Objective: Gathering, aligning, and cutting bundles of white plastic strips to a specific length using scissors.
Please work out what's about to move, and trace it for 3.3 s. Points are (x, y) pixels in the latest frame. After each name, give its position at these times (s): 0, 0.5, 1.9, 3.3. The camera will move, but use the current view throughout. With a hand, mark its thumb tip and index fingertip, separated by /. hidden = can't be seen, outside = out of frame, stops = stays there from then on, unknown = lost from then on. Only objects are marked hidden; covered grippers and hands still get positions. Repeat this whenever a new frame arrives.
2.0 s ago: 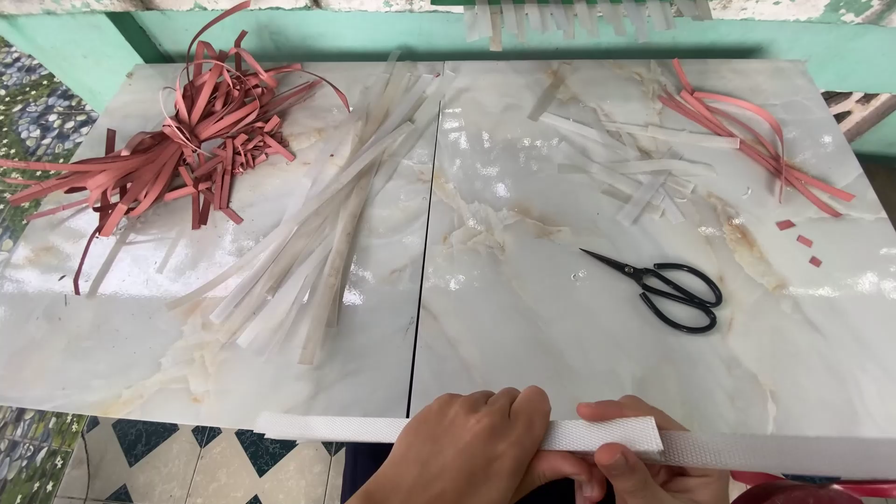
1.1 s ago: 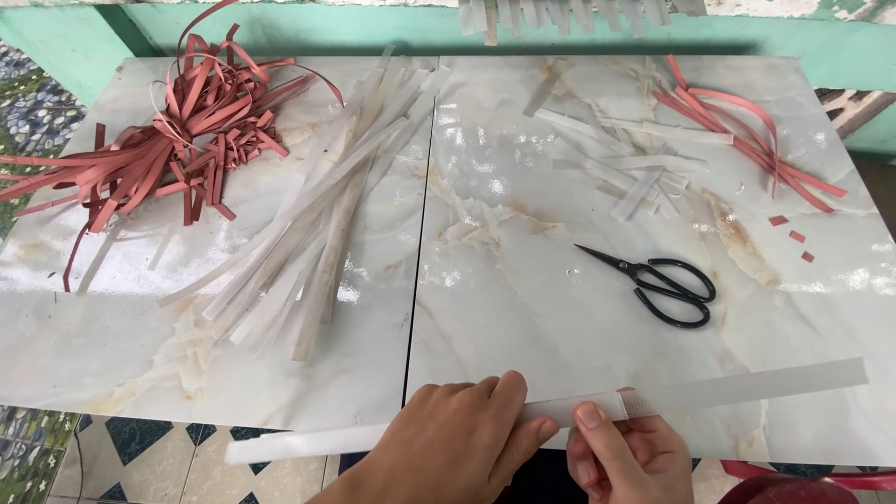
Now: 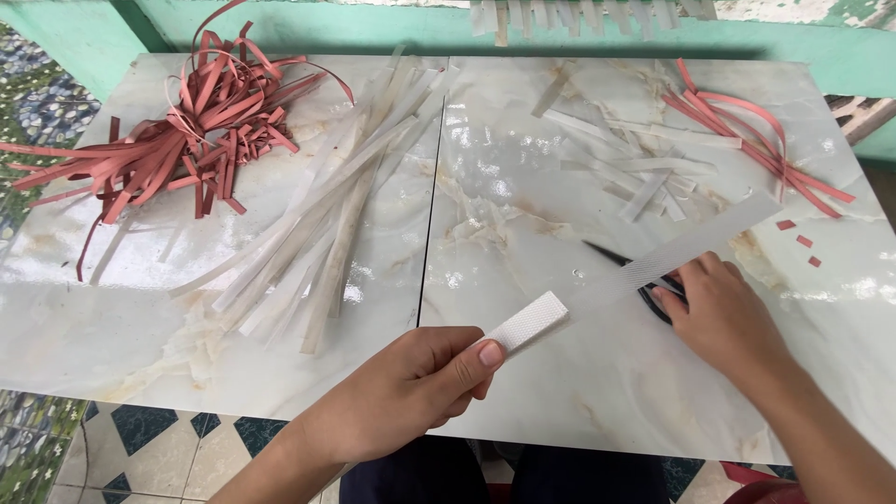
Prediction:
black scissors: (652, 277) (689, 365) (607, 399) (648, 282)
bundle of white plastic strips: (420, 389) (428, 376) (416, 394) (363, 393)
left hand: (498, 342)/(470, 400) (503, 334)/(474, 386) (533, 370)/(495, 399) (487, 348)/(456, 391)
right hand: (658, 293)/(676, 283) (736, 396)/(636, 399) (605, 405)/(602, 456) (643, 301)/(665, 310)

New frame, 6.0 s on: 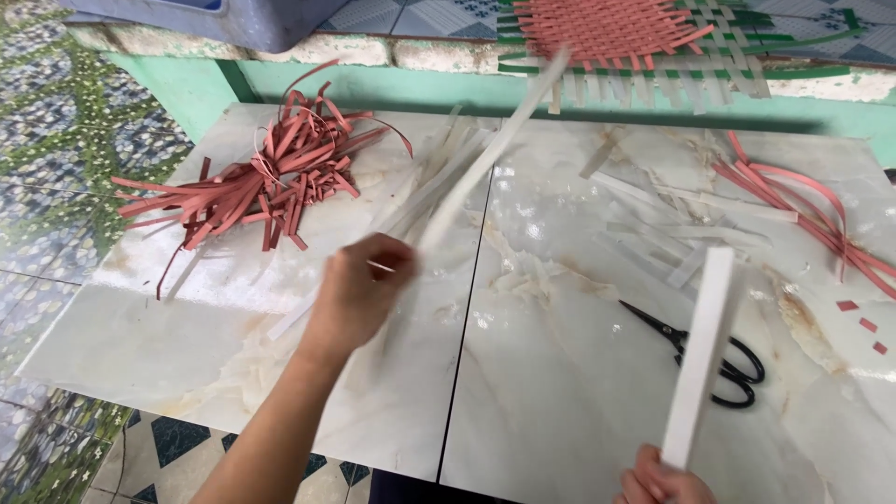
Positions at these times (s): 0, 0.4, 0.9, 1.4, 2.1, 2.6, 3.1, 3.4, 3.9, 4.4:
bundle of white plastic strips: hidden (640, 369) (639, 389) (637, 392) (638, 400) (705, 380) (728, 386) (733, 382) (670, 389) (650, 393)
translucent white plastic strip: (455, 203) (615, 312) (626, 339) (627, 352) (621, 367) (716, 339) (741, 345) (742, 342) (672, 342) (647, 351)
left hand: (404, 270)/(411, 264) (607, 397)/(599, 392) (625, 416)/(613, 415) (632, 431)/(616, 414) (621, 434)/(626, 438) outside outside outside outside outside

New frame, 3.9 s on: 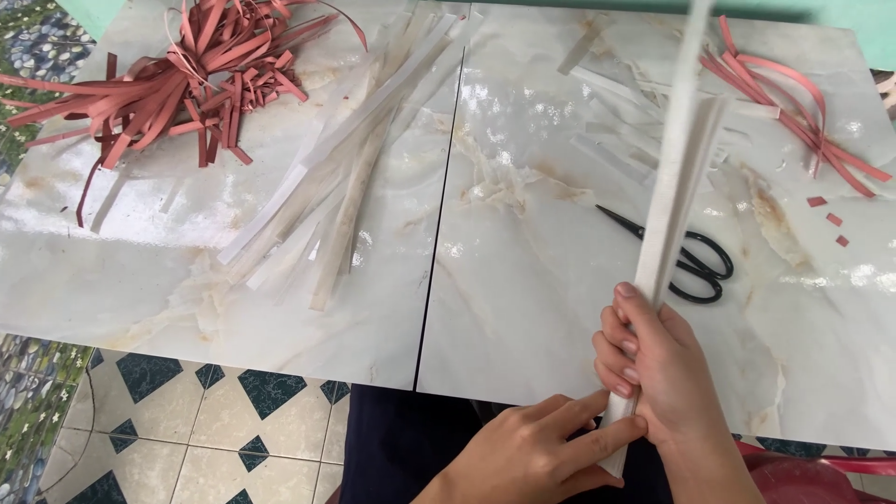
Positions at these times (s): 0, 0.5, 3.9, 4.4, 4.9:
bundle of white plastic strips: (652, 280) (630, 286) (612, 303) (598, 312) (516, 354)
translucent white plastic strip: (658, 231) (630, 244) (649, 210) (632, 230) (598, 351)
left hand: (624, 466)/(641, 421) (617, 469)/(619, 424) (559, 255)/(649, 363) (698, 291)/(598, 363) (609, 299)/(544, 347)
right hand: (618, 283)/(637, 340) (597, 291)/(616, 345) unknown

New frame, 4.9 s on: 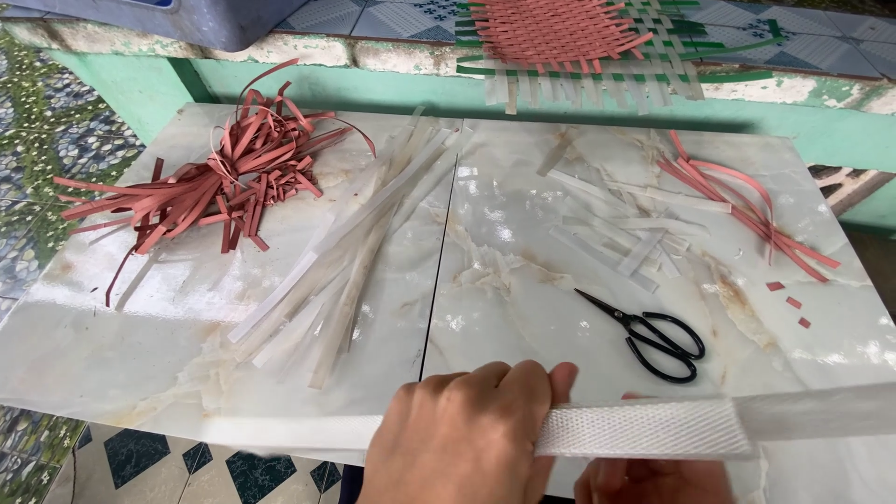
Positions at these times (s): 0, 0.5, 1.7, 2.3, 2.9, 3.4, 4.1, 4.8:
black scissors: (643, 332) (643, 332) (643, 332) (635, 330) (621, 424) (610, 434) (615, 436) (651, 382)
bundle of white plastic strips: (490, 431) (442, 438) (454, 461) (436, 442) (428, 424) (435, 438) (439, 444) (439, 432)
translucent white plastic strip: (560, 428) (525, 446) (517, 438) (490, 411) (488, 390) (502, 414) (512, 423) hidden
left hand: (567, 381)/(515, 425) (540, 396)/(493, 438) (533, 454)/(478, 484) (507, 418)/(461, 451) (507, 391)/(460, 432) (533, 419)/(473, 444) (545, 425)/(493, 460) (560, 415)/(500, 433)
right hand: (644, 397)/(625, 438) (602, 457)/(590, 429) (554, 418)/(535, 428) (652, 352)/(657, 331) (653, 479)/(610, 471) (633, 487)/(611, 482) (616, 463)/(618, 489) (637, 380)/(647, 435)

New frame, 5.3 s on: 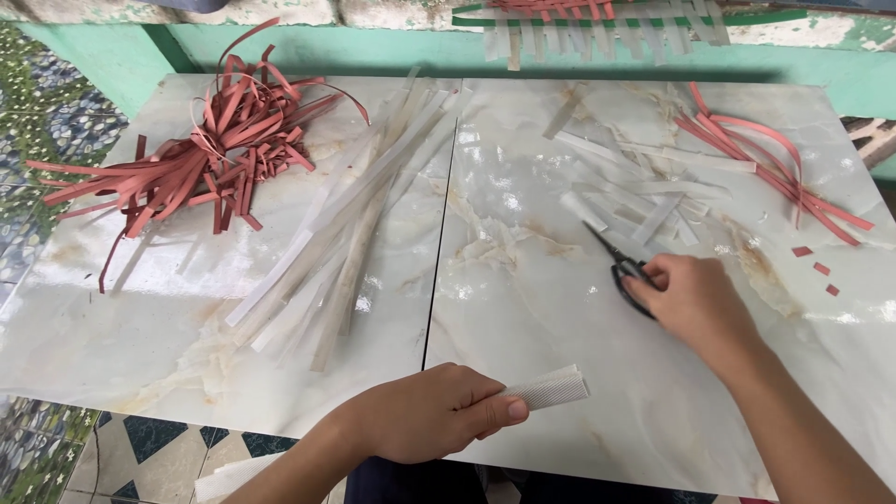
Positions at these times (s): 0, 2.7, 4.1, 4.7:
bundle of white plastic strips: (399, 431) (643, 307) (675, 308) (669, 295)
translucent white plastic strip: hidden (529, 211) (636, 327) (651, 279)
left hand: (526, 406)/(467, 428) (503, 310)/(498, 301) (608, 440)/(577, 397) (594, 455)/(594, 461)
right hand: (625, 283)/(644, 295) (625, 331)/(613, 389) (634, 314)/(613, 338) (680, 311)/(613, 342)

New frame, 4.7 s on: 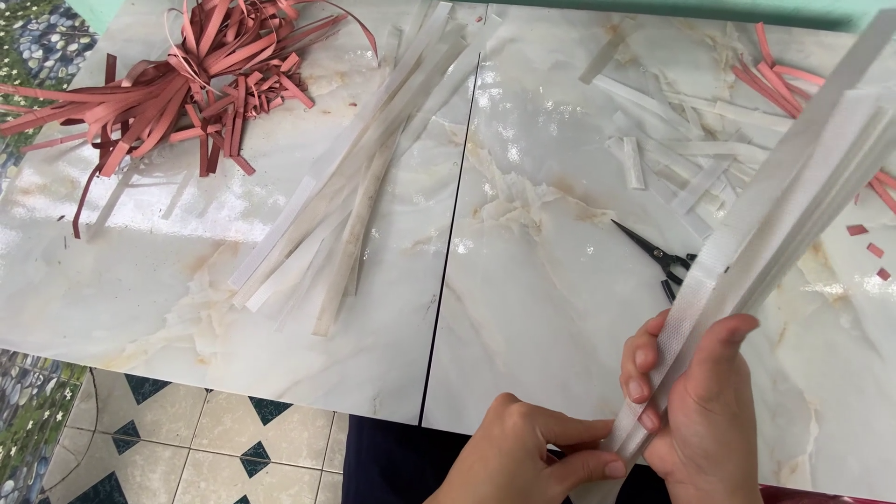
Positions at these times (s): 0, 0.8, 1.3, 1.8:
bundle of white plastic strips: (735, 287) (744, 291) (739, 293) (659, 311)
translucent white plastic strip: (714, 266) (747, 248) (750, 250) (669, 244)
left hand: (624, 461)/(622, 466) (664, 497)/(636, 390) outside/(641, 471) (611, 497)/(618, 456)
right hand: (753, 311)/(652, 332) (700, 294)/(679, 331) (690, 285)/(705, 343) (616, 317)/(630, 385)

